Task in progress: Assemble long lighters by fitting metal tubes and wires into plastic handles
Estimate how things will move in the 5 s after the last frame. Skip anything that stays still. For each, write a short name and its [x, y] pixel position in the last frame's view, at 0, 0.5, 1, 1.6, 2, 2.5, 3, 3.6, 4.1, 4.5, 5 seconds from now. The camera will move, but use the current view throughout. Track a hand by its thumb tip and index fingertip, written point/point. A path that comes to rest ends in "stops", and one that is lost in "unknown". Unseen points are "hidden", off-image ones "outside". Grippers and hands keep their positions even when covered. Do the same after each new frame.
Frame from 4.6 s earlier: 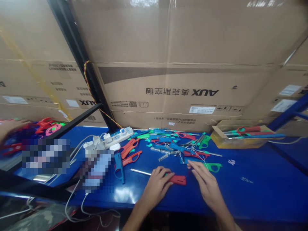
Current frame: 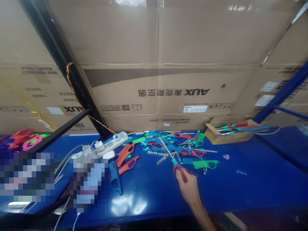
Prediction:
red long lighter with metal tube: [177, 167] [177, 164] [183, 163] [240, 123] stops
red plastic handle shell: [125, 155] [125, 155] [125, 155] [125, 155] [125, 155] [125, 155] [125, 155] [131, 148] [133, 157] [142, 151] [165, 180]
right hand: [177, 168]/[175, 176] [178, 169]/[177, 177] [181, 168]/[180, 173] [244, 119]/[244, 122] unknown

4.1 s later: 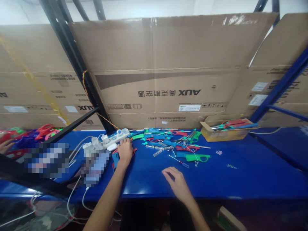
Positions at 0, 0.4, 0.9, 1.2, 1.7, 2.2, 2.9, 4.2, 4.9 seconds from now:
red plastic handle shell: [133, 150] [139, 142] [158, 169] [159, 170] stops
metal tube with green collar and wires: hidden hidden hidden hidden [190, 135] [190, 135] [194, 136] [192, 135] [197, 117]
left hand: [131, 143]/[132, 142] [139, 143]/[135, 135] [148, 168]/[149, 164] [149, 169]/[150, 166] [150, 169]/[151, 170] stops
right hand: [164, 171]/[160, 174] [166, 170]/[163, 166] [165, 172]/[163, 164] [167, 169]/[164, 164] [185, 147]/[184, 147] [191, 138]/[193, 136] [191, 140]/[194, 140] [190, 138]/[193, 141] [194, 126]/[194, 125]

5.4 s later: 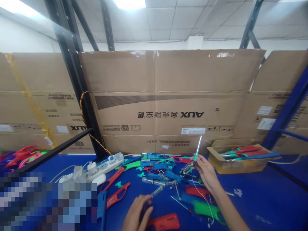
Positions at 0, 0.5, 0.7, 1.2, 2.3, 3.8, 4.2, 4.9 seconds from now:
metal tube with green collar and wires: [198, 148] [197, 148] [190, 149] [199, 146] [194, 171] hidden hidden hidden
thin wire with small metal fitting: hidden [187, 170] [184, 169] [174, 156] [166, 171] [167, 173] [168, 172] [164, 178]
right hand: [196, 158]/[194, 155] [195, 158]/[192, 155] [191, 160]/[189, 157] [196, 156]/[196, 154] [173, 175]/[171, 172] [173, 175]/[171, 170] [175, 172]/[173, 171] [170, 179]/[167, 176]

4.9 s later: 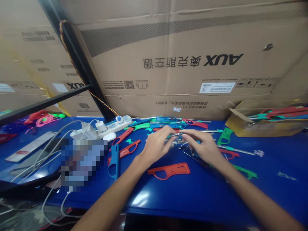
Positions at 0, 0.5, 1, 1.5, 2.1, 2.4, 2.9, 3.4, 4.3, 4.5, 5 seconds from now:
right hand: [184, 135]/[179, 133] [186, 133]/[183, 133] [189, 132]/[190, 135] [190, 133]/[191, 135] [189, 132]/[187, 123] [188, 133]/[184, 126] [190, 135]/[185, 130] [191, 135]/[185, 129] [190, 136]/[184, 135] [184, 141]/[180, 139] [183, 139]/[182, 138]

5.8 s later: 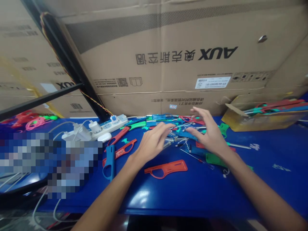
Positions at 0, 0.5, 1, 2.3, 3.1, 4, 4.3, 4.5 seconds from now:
red plastic handle shell: [167, 169] [167, 166] [173, 152] stops
thin wire with small metal fitting: [173, 128] [168, 121] [172, 130] [163, 140] [164, 143] [165, 140] [164, 138] [163, 130]
left hand: [169, 131]/[176, 126] [164, 127]/[169, 123] [165, 132]/[170, 129] [158, 143]/[160, 142] [157, 145]/[161, 147] [161, 143]/[159, 147] [161, 137]/[158, 145] [160, 135]/[158, 144]
right hand: [186, 128]/[188, 112] [172, 165]/[176, 158] [183, 136]/[185, 132] [177, 146]/[177, 145] [178, 145]/[176, 145] [177, 144]/[172, 141] [176, 146]/[171, 142] [175, 148]/[170, 144]

